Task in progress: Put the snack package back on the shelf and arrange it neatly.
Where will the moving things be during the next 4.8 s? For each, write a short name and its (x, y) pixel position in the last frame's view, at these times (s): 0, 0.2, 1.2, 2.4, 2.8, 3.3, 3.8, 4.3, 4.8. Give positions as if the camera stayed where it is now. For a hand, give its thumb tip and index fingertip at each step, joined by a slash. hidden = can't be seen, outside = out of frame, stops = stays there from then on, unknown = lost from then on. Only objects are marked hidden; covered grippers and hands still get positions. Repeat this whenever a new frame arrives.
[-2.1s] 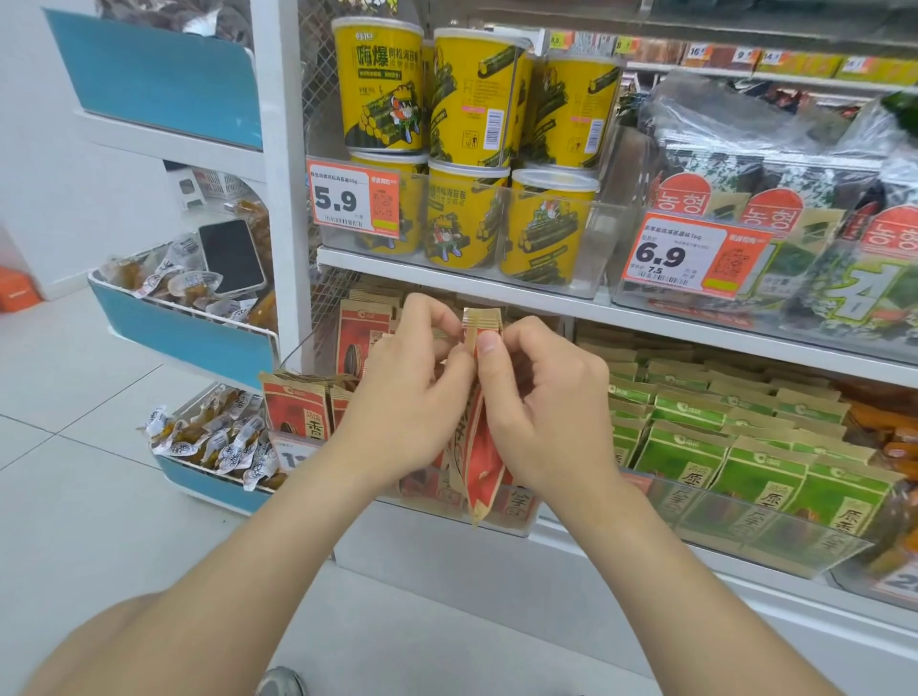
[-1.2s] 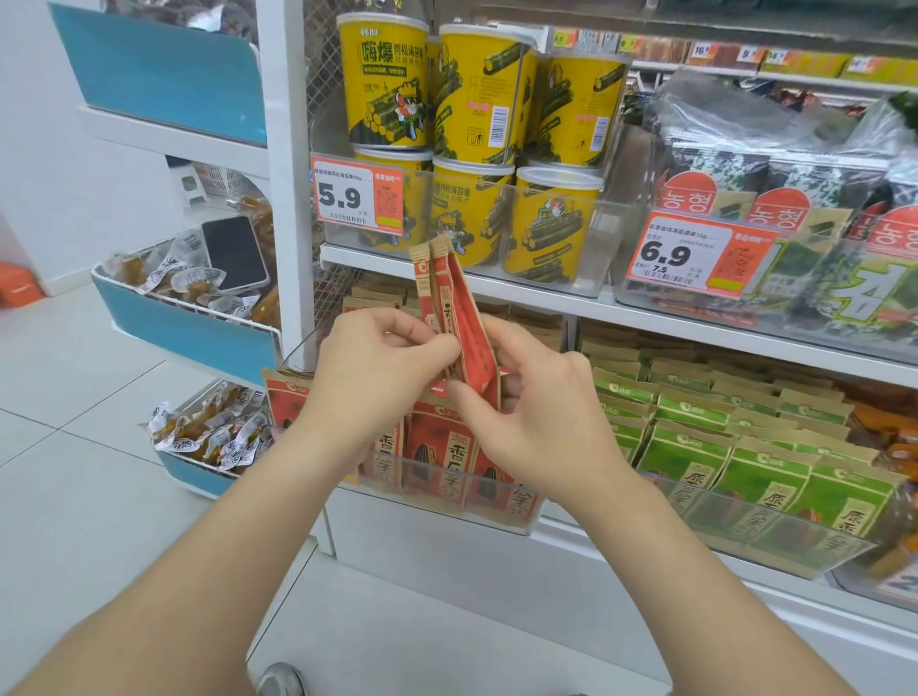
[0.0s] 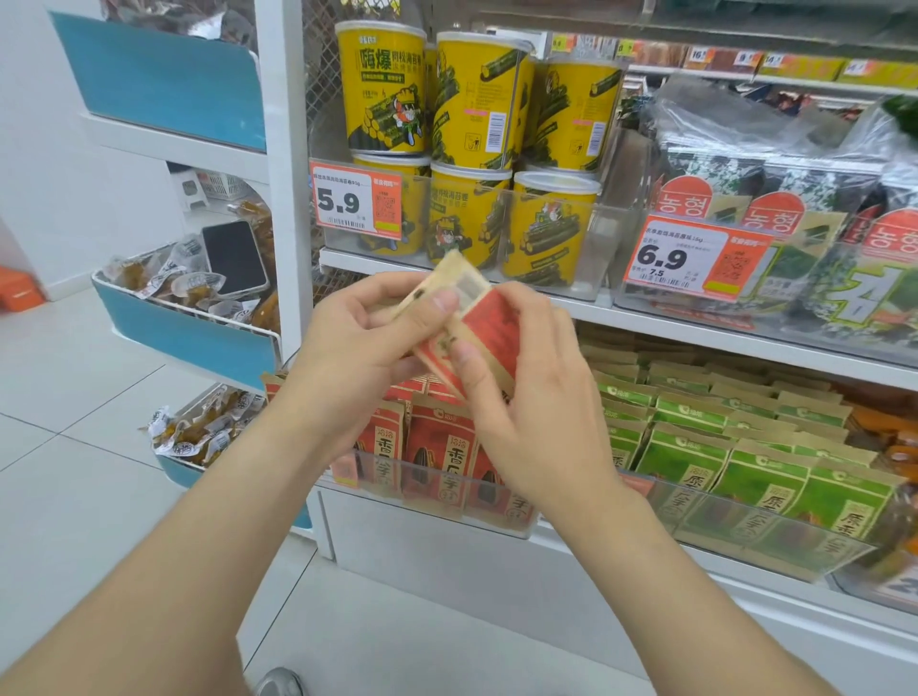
red and tan sunflower seed packet: (470, 333) (483, 350) (485, 373) (499, 364) (491, 368) (478, 313) (525, 310) (487, 365) (460, 380)
left hand: (445, 305)/(446, 292) (457, 328)/(469, 301) (469, 314)/(490, 317) (478, 330)/(487, 308) (466, 320)/(468, 316) (395, 282)/(404, 274) (466, 334)/(458, 354) (480, 361)/(450, 392) (447, 321)/(447, 378)
right hand: (467, 341)/(495, 293) (481, 334)/(511, 276) (519, 304)/(523, 324) (500, 314)/(500, 327) (485, 322)/(492, 335) (475, 333)/(531, 295) (515, 304)/(611, 245) (493, 311)/(498, 351) (473, 333)/(467, 374)

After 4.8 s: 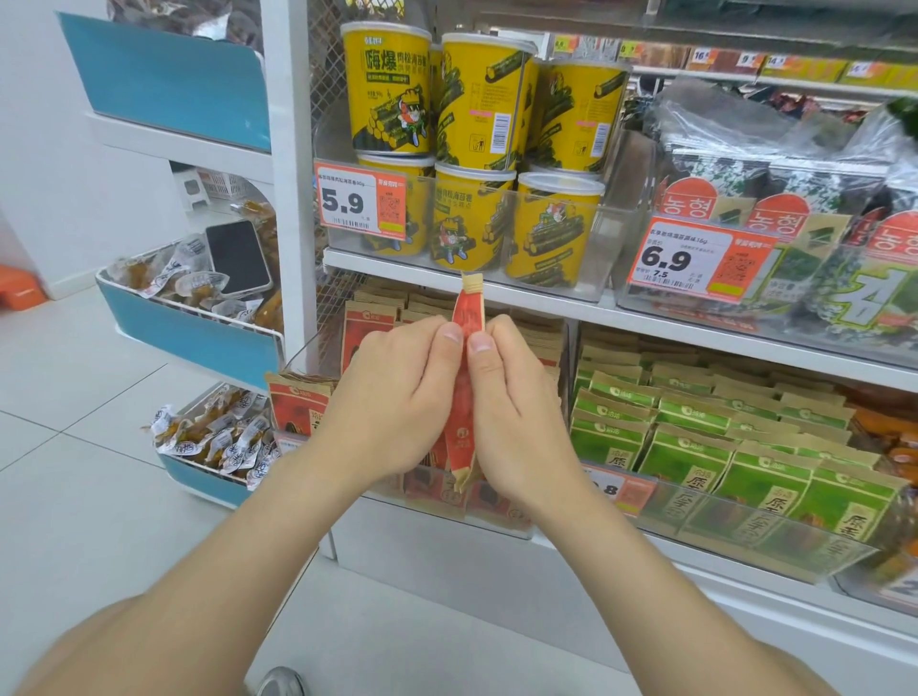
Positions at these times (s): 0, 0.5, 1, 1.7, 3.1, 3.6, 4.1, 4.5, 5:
red and tan sunflower seed packet: (465, 380) (494, 344) (437, 315) (340, 325) hidden hidden hidden hidden hidden
red and tan sunflower seed packet: hidden hidden hidden hidden (351, 351) (337, 326) (444, 354) (464, 379) (485, 373)
left hand: (451, 321)/(451, 378) (453, 349)/(458, 351) (387, 344)/(396, 315) (294, 394)/(339, 367) (305, 404)/(331, 384) (294, 389)/(345, 360) (402, 306)/(410, 309) (462, 312)/(470, 316) (480, 289)/(494, 323)
right hand: (477, 333)/(471, 374) (468, 336)/(553, 269) (431, 298)/(488, 278) (357, 307)/(351, 294) (368, 338)/(373, 321) (358, 294)/(348, 290) (481, 279)/(476, 270) (476, 307)/(460, 314) (504, 304)/(495, 307)

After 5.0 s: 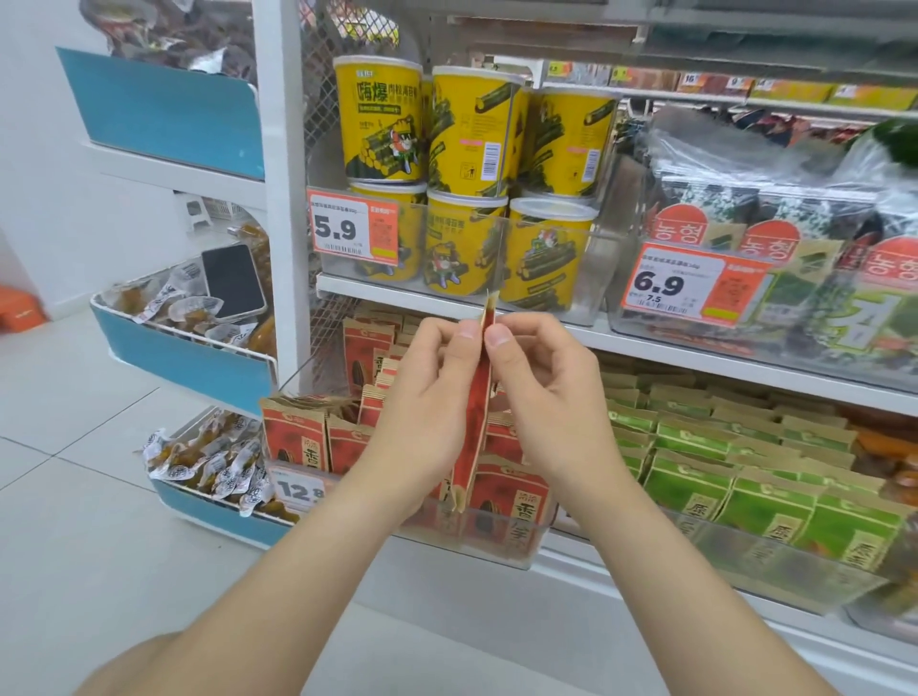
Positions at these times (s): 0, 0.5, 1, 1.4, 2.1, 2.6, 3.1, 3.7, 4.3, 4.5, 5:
red and tan sunflower seed packet: (476, 402) (456, 402) (411, 369) (459, 285) (459, 284) (460, 286) (480, 324) (448, 404) (456, 439) (457, 434) (443, 400)
left hand: (471, 318)/(486, 350) (445, 323)/(462, 358) (378, 289)/(407, 319) (457, 329)/(438, 344) (451, 359)/(436, 370) (440, 372)/(428, 329) (453, 336)/(477, 316) (467, 349)/(438, 325) (447, 350)/(475, 358) (447, 348)/(458, 345) (458, 336)/(472, 352)
right hand: (495, 332)/(487, 335) (483, 337)/(472, 349) (420, 410)/(418, 340) (462, 353)/(464, 366) (472, 343)/(455, 373) (475, 338)/(455, 371) (418, 399)/(484, 364) (479, 351)/(468, 367) (481, 343)/(474, 370) (476, 343)/(468, 366) (481, 345)/(476, 347)

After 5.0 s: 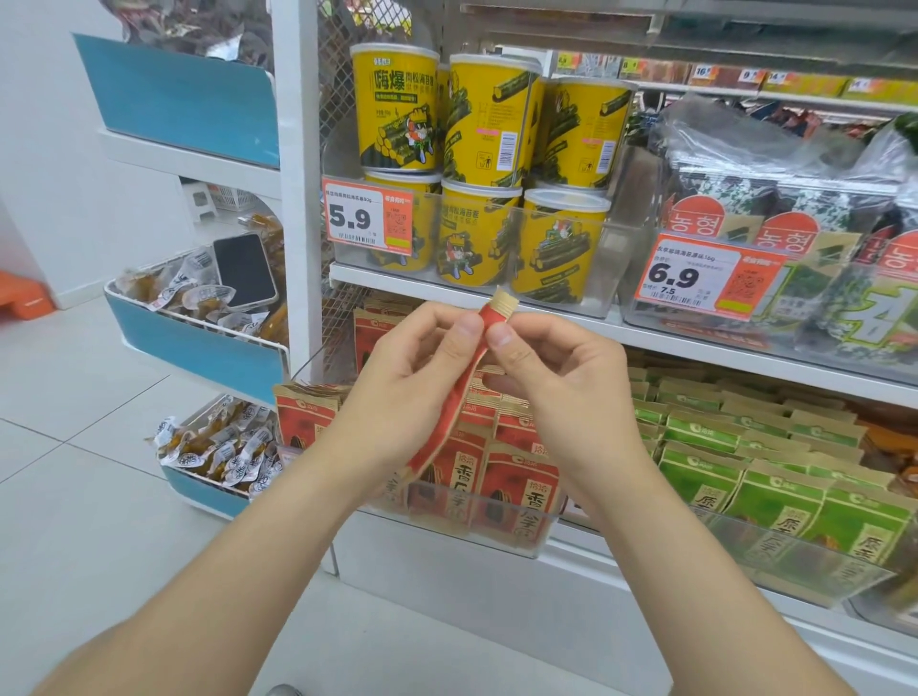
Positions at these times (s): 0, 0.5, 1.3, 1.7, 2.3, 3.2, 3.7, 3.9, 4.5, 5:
red and tan sunflower seed packet: (459, 387) (452, 396) (500, 290) (506, 287) (487, 289) (486, 324) (499, 350) (487, 348) (396, 320) (341, 360)
left hand: (475, 325)/(489, 341) (461, 317)/(468, 355) (487, 351)/(489, 297) (510, 385)/(501, 290) (462, 375)/(476, 292) (464, 350)/(468, 338) (463, 353)/(471, 348) (446, 348)/(454, 346) (298, 405)/(326, 363) (322, 402)/(322, 366)
right hand: (497, 334)/(492, 336) (489, 336)/(485, 339) (502, 335)/(528, 343) (501, 358)/(531, 353) (494, 343)/(494, 374) (475, 375)/(535, 294) (486, 367)/(521, 314) (492, 339)/(540, 294) (411, 308)/(415, 306) (360, 349)/(354, 355)

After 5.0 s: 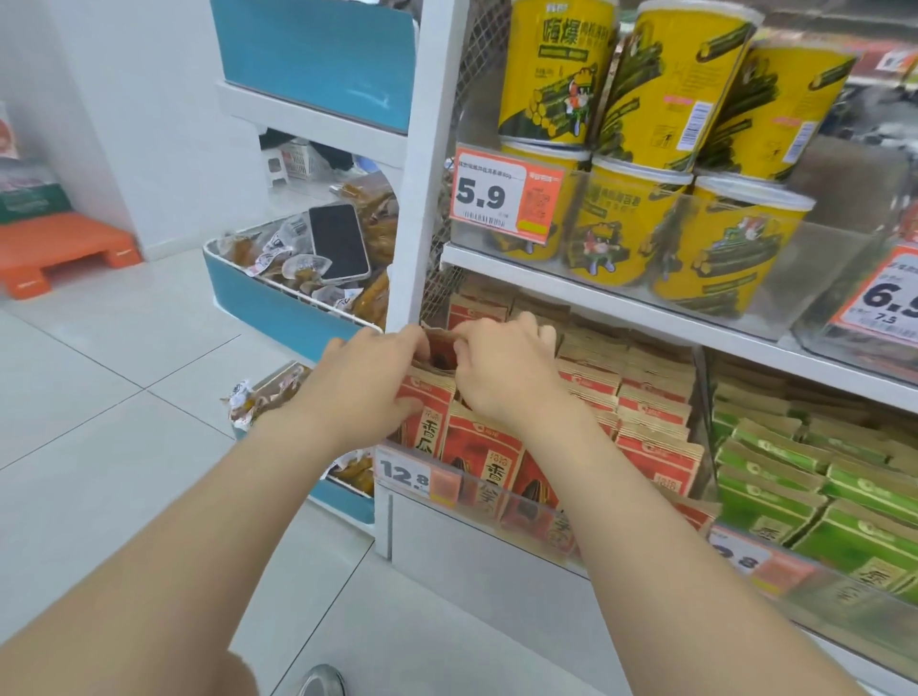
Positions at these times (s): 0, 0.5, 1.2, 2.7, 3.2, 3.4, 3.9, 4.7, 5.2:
red and tan sunflower seed packet: (445, 352) (443, 360) (439, 370) hidden hidden hidden hidden hidden hidden
red and tan sunflower seed packet: hidden hidden hidden (454, 333) (587, 365) (604, 405) (634, 455) (603, 440) (631, 419)
left hand: (422, 396)/(425, 356) (410, 405)/(429, 381) (401, 404)/(419, 395) (395, 391)/(441, 355) (551, 293)/(545, 283) (576, 349)/(597, 328) (673, 351)/(614, 385) (598, 352)/(619, 374) (638, 415)/(652, 399)
right hand: (468, 343)/(458, 347) (438, 376)/(438, 345) (444, 375)/(449, 354) (491, 306)/(487, 303) (683, 273)/(703, 240) (656, 315)/(630, 323) (642, 379)/(613, 402) (622, 394)/(624, 391) (656, 363)/(647, 383)

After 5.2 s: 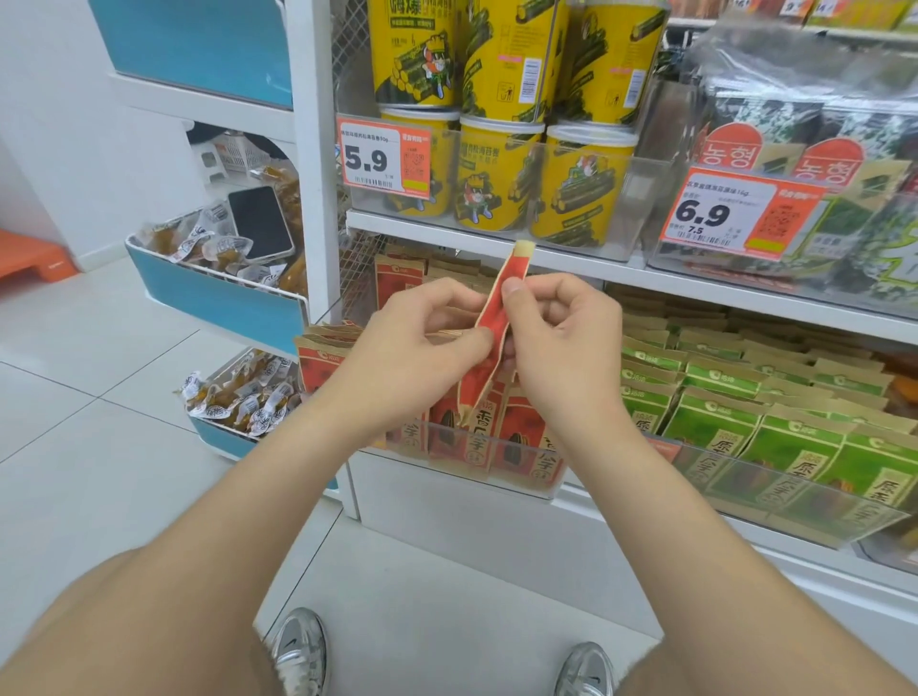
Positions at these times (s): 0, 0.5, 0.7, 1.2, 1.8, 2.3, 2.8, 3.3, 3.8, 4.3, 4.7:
red and tan sunflower seed packet: (492, 333) (462, 285) (473, 273) (478, 274) (470, 276) (471, 279) (476, 297) (468, 358) (482, 382) (475, 362) (470, 351)
left hand: (491, 327)/(502, 313) (447, 304)/(475, 284) (468, 313)/(486, 273) (488, 343)/(502, 258) (461, 361)/(484, 263) (467, 323)/(484, 276) (449, 300)/(478, 292) (487, 307)/(468, 278) (496, 308)/(471, 329) (460, 300)/(452, 331) (457, 290)/(454, 314)
right hand: (511, 286)/(506, 304) (455, 327)/(461, 261) (482, 308)/(473, 248) (495, 344)/(471, 251) (497, 337)/(476, 245) (460, 346)/(479, 253) (512, 292)/(509, 269) (494, 310)/(473, 316) (514, 300)/(537, 353) (505, 295)/(500, 340) (488, 298)/(469, 305)

